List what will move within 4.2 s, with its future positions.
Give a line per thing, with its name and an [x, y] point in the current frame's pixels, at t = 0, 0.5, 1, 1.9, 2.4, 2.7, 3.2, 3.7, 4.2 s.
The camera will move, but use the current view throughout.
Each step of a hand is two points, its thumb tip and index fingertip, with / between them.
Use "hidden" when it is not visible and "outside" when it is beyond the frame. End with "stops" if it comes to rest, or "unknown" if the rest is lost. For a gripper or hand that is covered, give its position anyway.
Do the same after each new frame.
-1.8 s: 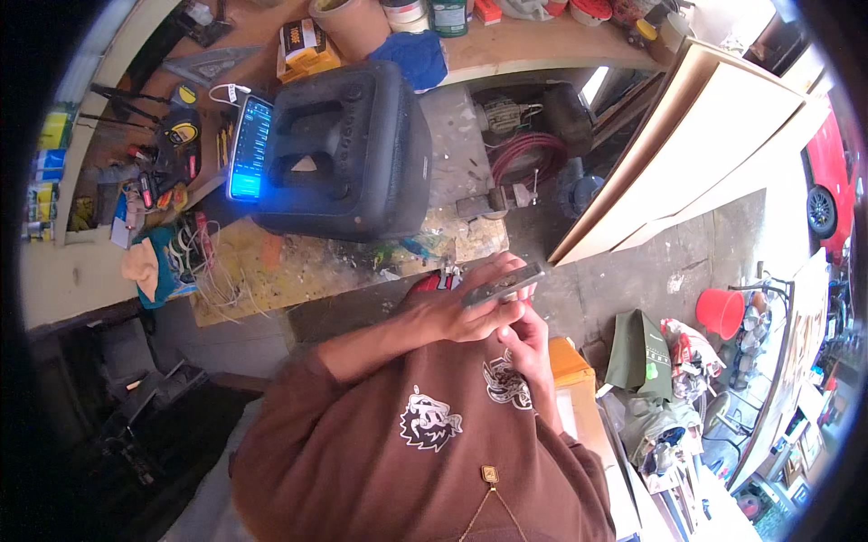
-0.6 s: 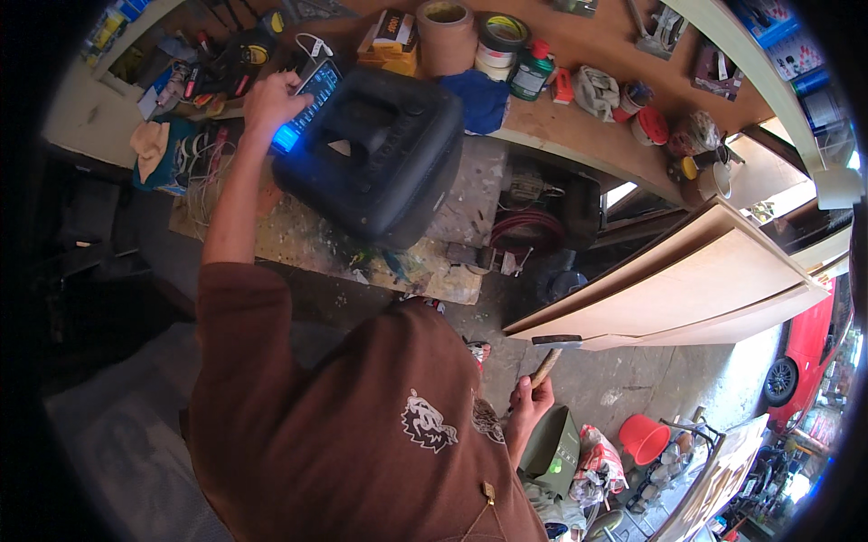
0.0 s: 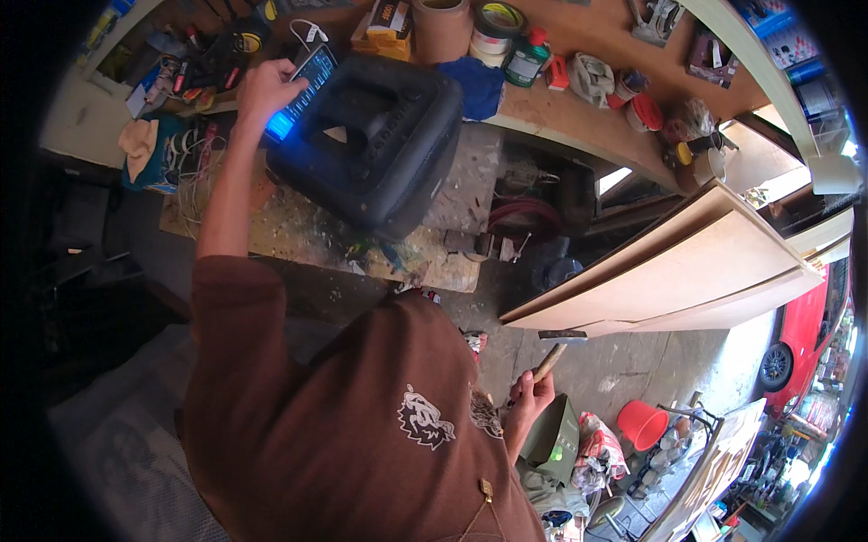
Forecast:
hammer with wooden handle: [548, 362] [546, 370] [544, 377] [545, 376] [545, 375] [547, 375] [568, 394] [608, 446] [616, 420]
left hand: [303, 83]/[294, 77] [304, 79]/[295, 66] [309, 79]/[299, 65] [305, 79]/[299, 59] [305, 81]/[299, 61] [307, 85]/[301, 65] [341, 68]/[295, 49] [436, 159]/[406, 132] [334, 158]/[321, 139]
right hand: [529, 370]/[528, 379] [524, 379]/[524, 385] [523, 386]/[522, 393] [524, 384]/[523, 391] [525, 383]/[524, 390] [526, 382]/[526, 389] [547, 403]/[547, 410] [596, 445]/[593, 450] [600, 424]/[597, 429]

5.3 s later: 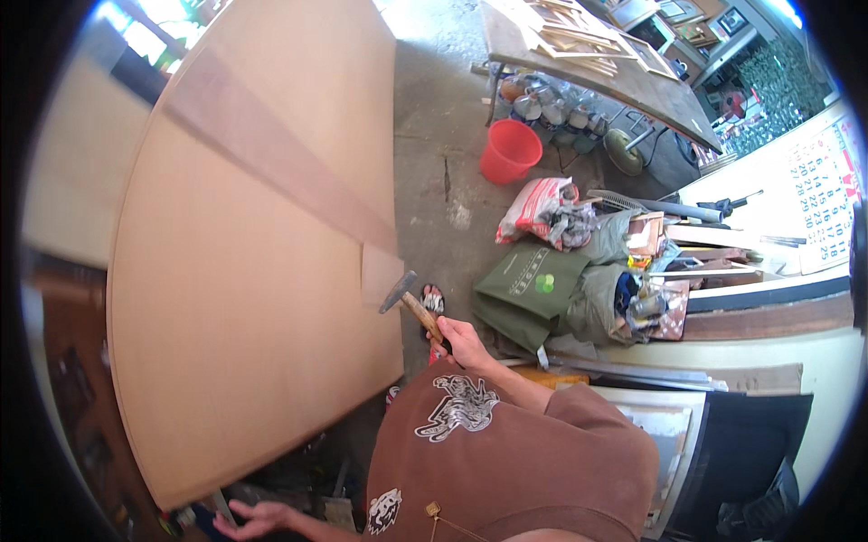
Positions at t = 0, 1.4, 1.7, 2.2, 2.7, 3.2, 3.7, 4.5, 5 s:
hammer with wooden handle: [422, 316] outside outside outside outside [571, 1] [596, 21] [608, 19] [621, 31]
plain wooden frame: hidden [642, 56] [642, 56] [642, 56] [642, 56] [642, 56] [642, 56] [653, 53] [660, 38]
left hand: [226, 506]/[216, 519] outside outside outside outside outside [621, 27]/[622, 30] [666, 53]/[668, 56] [679, 17]/[681, 22]
right hand: [437, 320]/[432, 339] outside/[433, 2] outside outside outside outside [593, 16]/[588, 17] [607, 15]/[605, 18] [618, 25]/[616, 29]

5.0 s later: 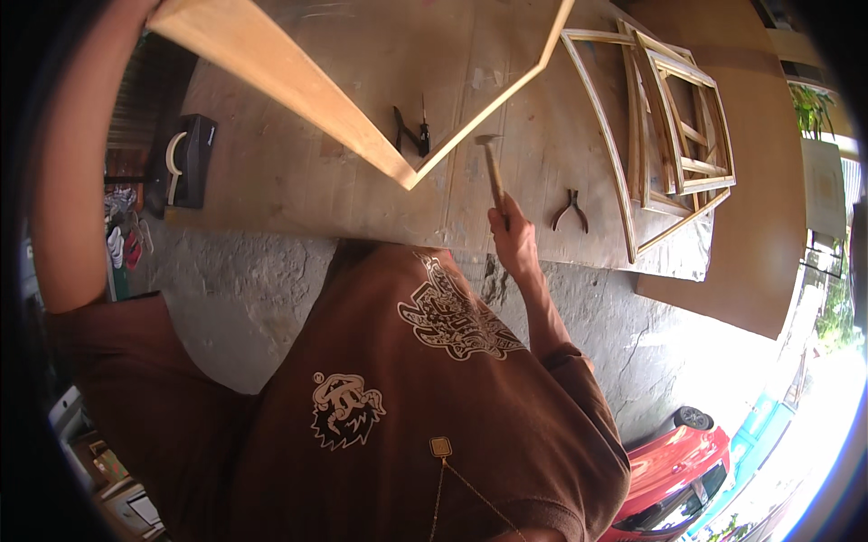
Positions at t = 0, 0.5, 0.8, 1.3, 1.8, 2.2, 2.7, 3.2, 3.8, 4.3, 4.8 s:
hammer with wooden handle: [495, 178] [457, 203] [448, 180] [436, 178] [556, 106] [535, 146] [541, 147] [560, 145] [559, 126] [552, 133] [552, 146]
plain wooden frame: [393, 61] [410, 60] [405, 50] [388, 45] [386, 28] [544, 23] [572, 62] [429, 7] [445, 4] [453, 4] [435, 3]
right hand: [491, 210]/[499, 196] [454, 239]/[462, 199] [457, 227]/[463, 184] [446, 214]/[451, 178] [541, 148]/[563, 120] [529, 162]/[543, 137] [531, 180]/[546, 154] [547, 178]/[569, 155] [546, 160]/[568, 135] [539, 166]/[556, 144] [537, 166]/[539, 167]

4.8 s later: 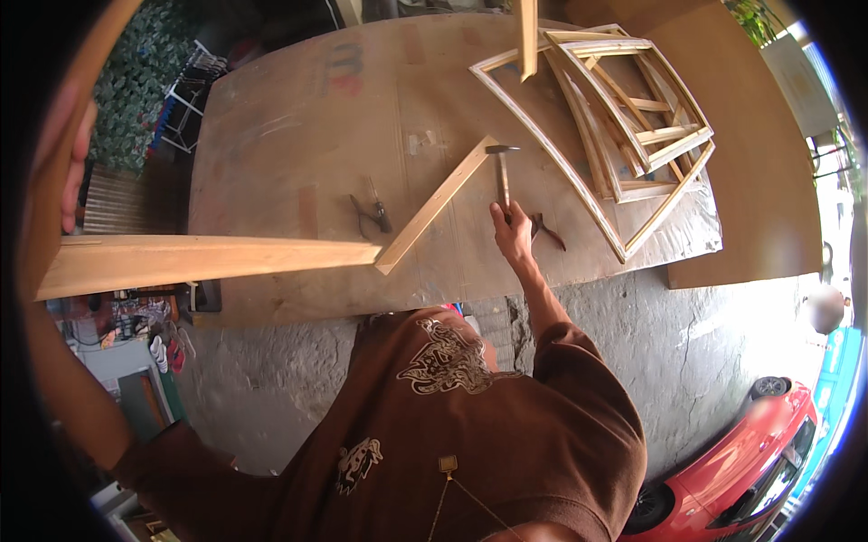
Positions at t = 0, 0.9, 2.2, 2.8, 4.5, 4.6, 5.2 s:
hammer with wooden handle: [503, 183] [415, 153] [327, 228] [326, 237] [479, 259] [474, 250] [412, 182]
plain wooden frame: [258, 149] [320, 173] [292, 150] [282, 153] [386, 135] [383, 137] [316, 253]
right hand: [493, 207]/[499, 207] [362, 185]/[386, 189] [337, 248]/[343, 228] [341, 257]/[340, 228] [466, 278]/[474, 277] [456, 267]/[465, 275] [374, 197]/[383, 196]

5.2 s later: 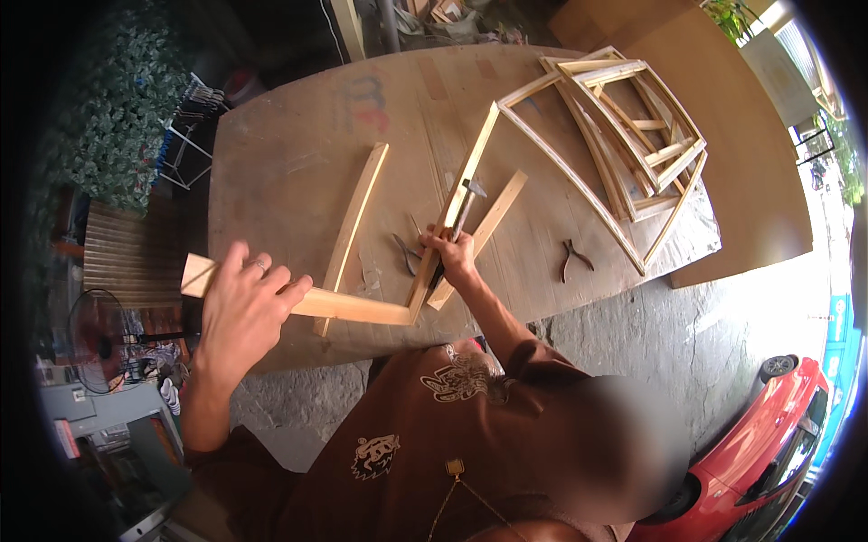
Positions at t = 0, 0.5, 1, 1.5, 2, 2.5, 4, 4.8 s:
hammer with wooden handle: [460, 221] [442, 217] [387, 253] [379, 270] [387, 273] [459, 252] [535, 271] [535, 271]
plain wooden frame: [387, 298] [326, 259] [266, 232] [268, 241] [264, 257] [336, 200] [351, 237] [345, 235]
wooden frame bar: [483, 233] [483, 233] [483, 233] [483, 233] [483, 233] [483, 233] [377, 230] hidden
wooden frame bar: hidden hidden [371, 210] [365, 229] [375, 245] [410, 228] hidden hidden
left hand: [282, 295]/[299, 271] [273, 201]/[284, 206] [293, 211]/[299, 232] [302, 229]/[307, 251] [300, 236]/[306, 260] [358, 221]/[348, 227] [362, 253]/[342, 240] [304, 264]/[273, 263]
right hand: [424, 236]/[431, 235] [414, 228]/[419, 234] [404, 277]/[399, 248] [397, 294]/[384, 265] [405, 301]/[393, 271] [463, 280]/[468, 253] [377, 259]/[375, 249] [349, 253]/[351, 244]

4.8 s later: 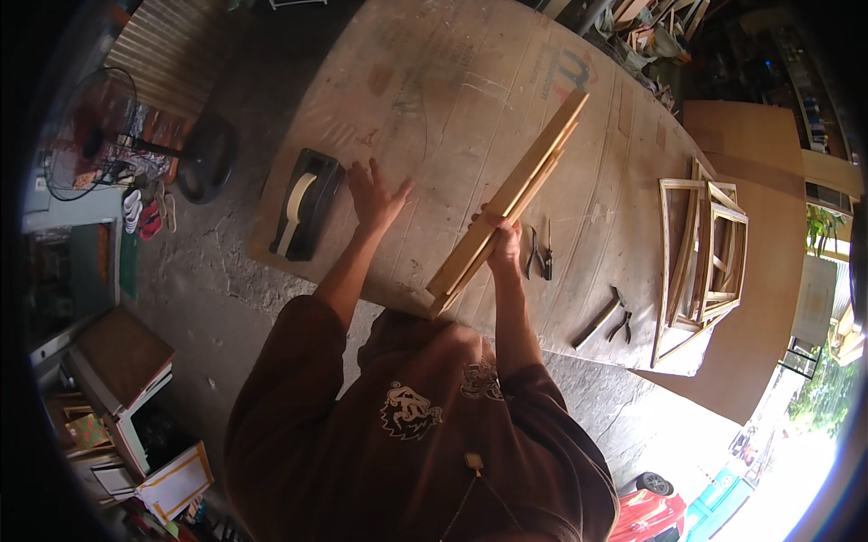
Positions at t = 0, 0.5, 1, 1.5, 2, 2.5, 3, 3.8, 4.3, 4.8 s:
plain wooden frame: [509, 203] [502, 176] [375, 171] [366, 160] [377, 154] stops
white-edged wooden frame: [723, 253] [723, 253] [723, 253] [723, 253] [723, 253] [723, 253] [723, 253] [723, 253] [727, 273] [762, 277]
black tape dispenser: [306, 205] [306, 205] [305, 208] [317, 165] stops
left hand: [419, 185]/[379, 159] [405, 207]/[398, 188] [320, 251]/[278, 239] [319, 206]/[276, 195] [340, 256]/[319, 240] [359, 219]/[331, 199] [359, 206]/[337, 180] [523, 287]/[521, 255] [519, 275]/[508, 248] [521, 250]/[511, 224]
right hand: [494, 218]/[491, 205] [477, 205]/[489, 188] [353, 196]/[382, 183] [325, 199]/[372, 170] [379, 311]/[382, 284] [439, 399]/[427, 378] [452, 395]/[441, 357] [678, 330]/[671, 327] [697, 301]/[692, 298] [724, 310]/[718, 322]

